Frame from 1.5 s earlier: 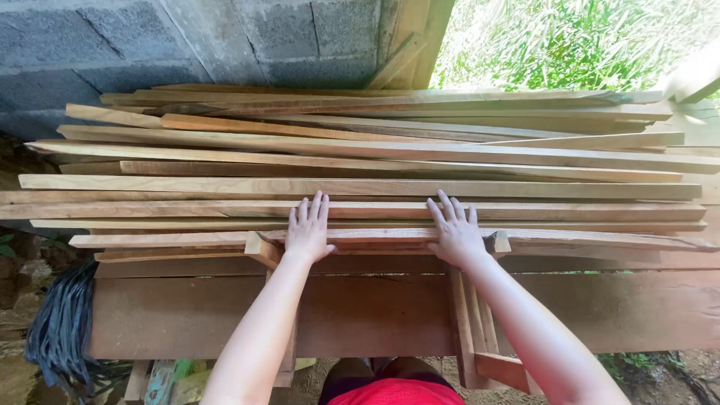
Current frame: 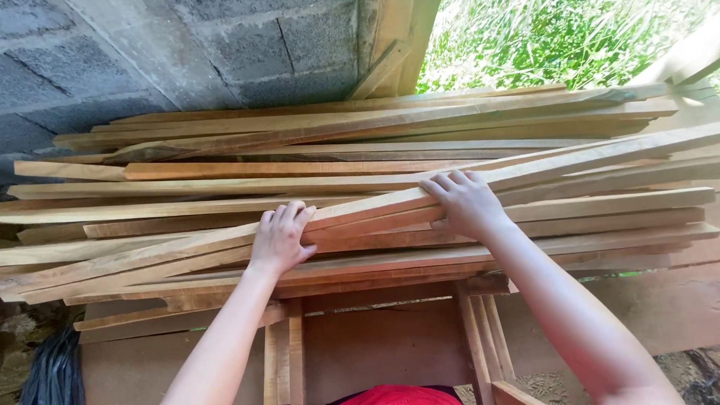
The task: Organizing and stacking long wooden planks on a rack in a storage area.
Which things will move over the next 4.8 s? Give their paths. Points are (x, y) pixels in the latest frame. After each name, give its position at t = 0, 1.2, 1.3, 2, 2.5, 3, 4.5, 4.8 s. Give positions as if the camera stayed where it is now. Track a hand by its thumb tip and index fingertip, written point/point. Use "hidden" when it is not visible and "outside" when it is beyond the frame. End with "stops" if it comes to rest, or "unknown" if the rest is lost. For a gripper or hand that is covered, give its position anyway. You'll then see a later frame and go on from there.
orange-brown straight plank: (366, 168) (366, 168) (366, 168) (372, 166) (358, 130) (358, 160) (378, 259) (378, 259)
brown plank with pointed ends: (371, 120) (371, 120) (371, 120) (371, 120) (371, 120) (371, 120) (367, 138) (357, 157)
left hand: (314, 247)/(309, 208) (325, 192)/(317, 189) (326, 195)/(318, 195) (327, 180)/(318, 160) (313, 140)/(306, 114) (328, 173)/(303, 146) (312, 180)/(297, 145) (305, 176)/(305, 156)
right hand: (433, 227)/(422, 183) (429, 181)/(446, 174) (425, 185)/(448, 185) (419, 177)/(436, 159) (419, 149)/(439, 138) (401, 169)/(414, 150) (401, 162)/(411, 122) (405, 171)/(414, 149)

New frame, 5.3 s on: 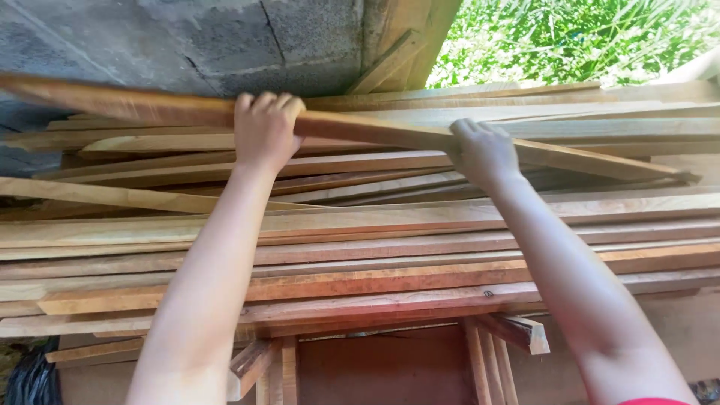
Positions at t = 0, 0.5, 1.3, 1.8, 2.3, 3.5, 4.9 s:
brown plank with pointed ends: (371, 130) (369, 233) (386, 345) (379, 338) outside outside outside
left hand: (298, 130)/(297, 110) (286, 225)/(283, 200) (326, 290)/(319, 260) (318, 281)/(321, 257) (284, 363)/(289, 343) (323, 373)/(321, 347) outside/(340, 393)
right hand: (447, 149)/(456, 135) (449, 214)/(451, 190) (433, 291)/(437, 264) (443, 275)/(442, 259) (466, 340)/(464, 337) (425, 363)/(422, 347) outside/(418, 390)

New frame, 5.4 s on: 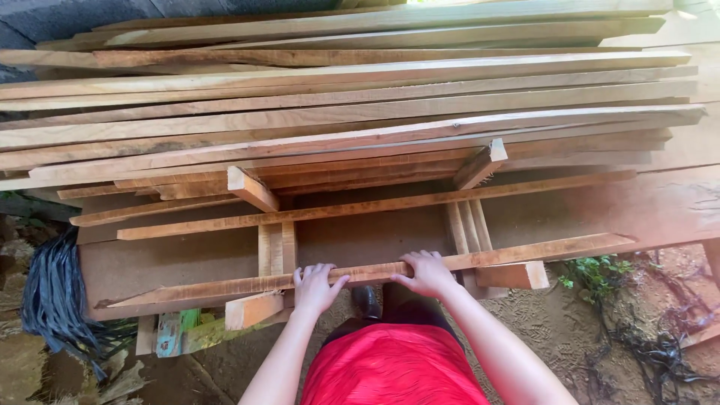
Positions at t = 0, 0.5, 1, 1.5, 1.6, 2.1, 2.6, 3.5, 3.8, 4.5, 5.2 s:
left hand: (347, 278)/(332, 267) (343, 281)/(333, 269) (344, 284)/(337, 267) (347, 282)/(334, 264) (347, 282)/(335, 266) (354, 283)/(337, 272) (352, 284)/(339, 268) (349, 282)/(341, 266) (350, 282)/(339, 270) (347, 282)/(339, 265) (353, 289)/(355, 274)
right hand: (394, 278)/(404, 260) (397, 276)/(403, 260) (392, 272)/(402, 254) (389, 276)/(405, 260) (388, 277)/(405, 260) (384, 280)/(400, 266) (384, 281)/(397, 262) (391, 280)/(399, 264) (383, 279)/(395, 260) (390, 272)/(402, 257) (363, 214)/(372, 199)

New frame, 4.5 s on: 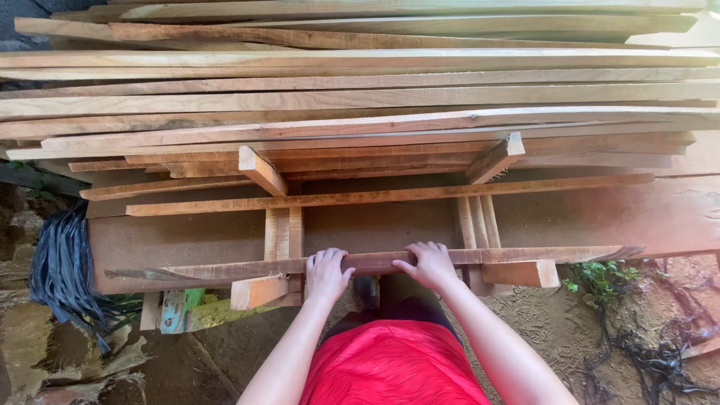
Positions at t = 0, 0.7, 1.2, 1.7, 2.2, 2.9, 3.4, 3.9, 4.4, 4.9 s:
orange-brown straight plank: (387, 196) (389, 192) (387, 233) (390, 246) (391, 244) (383, 241) (381, 246) (383, 242) (384, 245) (381, 239)
left hand: (352, 271)/(344, 254) (358, 279)/(360, 264) (356, 281)/(360, 266) (355, 275)/(352, 246) (352, 272)/(335, 237) (348, 274)/(334, 232) (348, 273)/(338, 240) (350, 283)/(353, 265) (352, 278)/(352, 260) (352, 228)/(343, 218)
right hand: (395, 264)/(409, 249) (371, 204)/(382, 190) (374, 237)/(382, 225) (376, 252)/(392, 236) (380, 251)/(400, 241) (375, 253)/(395, 236) (375, 251)/(387, 239) (373, 251)/(386, 238) (373, 255)/(384, 239) (375, 232)/(381, 220)

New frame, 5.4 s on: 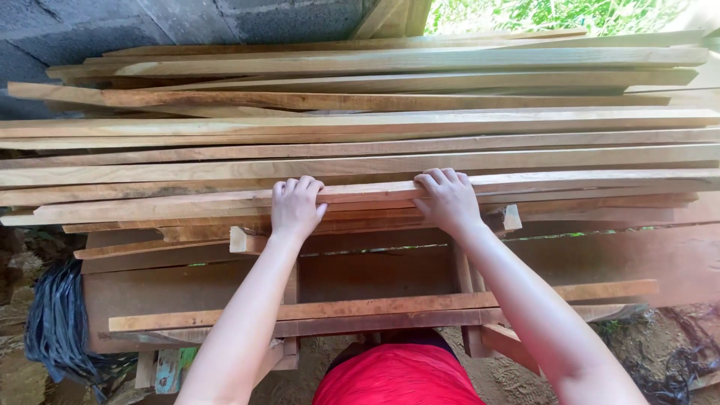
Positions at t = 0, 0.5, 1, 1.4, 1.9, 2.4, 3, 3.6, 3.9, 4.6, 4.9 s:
wavy bark-edged plank: (378, 101) (378, 101) (378, 101) (365, 103) (370, 104) (368, 207) (368, 270) (366, 252) (368, 254) (374, 289) (376, 289)
left hand: (324, 207)/(320, 187) (332, 166)/(314, 144) (320, 115)/(300, 90) (326, 122)/(306, 103) (323, 122)/(298, 106) (351, 215)/(324, 200) (357, 276)/(338, 260) (349, 265)/(340, 247) (359, 328)/(353, 288) (350, 337)/(351, 314) (350, 338)/(351, 314)
right hand: (416, 202)/(419, 181) (416, 168)/(428, 166) (417, 114)/(441, 94) (418, 119)/(435, 110) (418, 120)/(443, 100) (402, 208)/(427, 184) (398, 273)/(404, 254) (379, 262)/(388, 242) (369, 270)/(380, 244) (373, 302)/(385, 275) (370, 301)/(390, 278)

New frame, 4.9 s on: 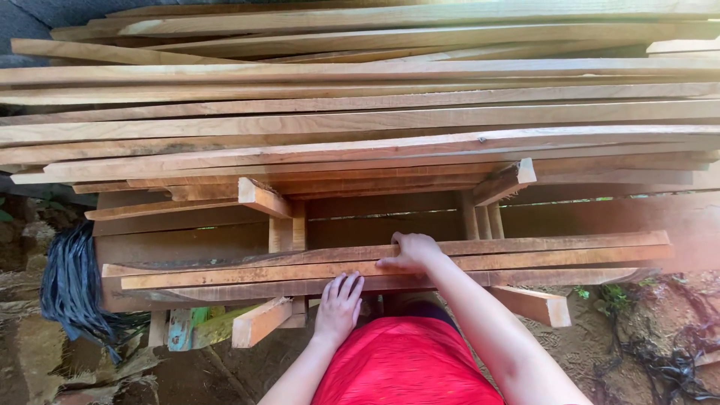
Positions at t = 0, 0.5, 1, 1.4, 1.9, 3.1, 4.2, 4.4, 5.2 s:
left hand: (358, 302)/(360, 278) (367, 292)/(364, 279) (376, 290)/(371, 266) (376, 295)/(350, 246) (367, 299)/(369, 275) (367, 293)/(371, 278) (375, 268)/(361, 243) (373, 255)/(362, 245) (325, 66)/(314, 61)
right hand: (378, 266)/(399, 246) (380, 267)/(400, 247) (388, 268)/(404, 236) (388, 274)/(402, 248) (386, 264)/(399, 243) (384, 274)/(386, 240) (395, 261)/(405, 242) (394, 252)/(400, 241) (438, 51)/(450, 21)

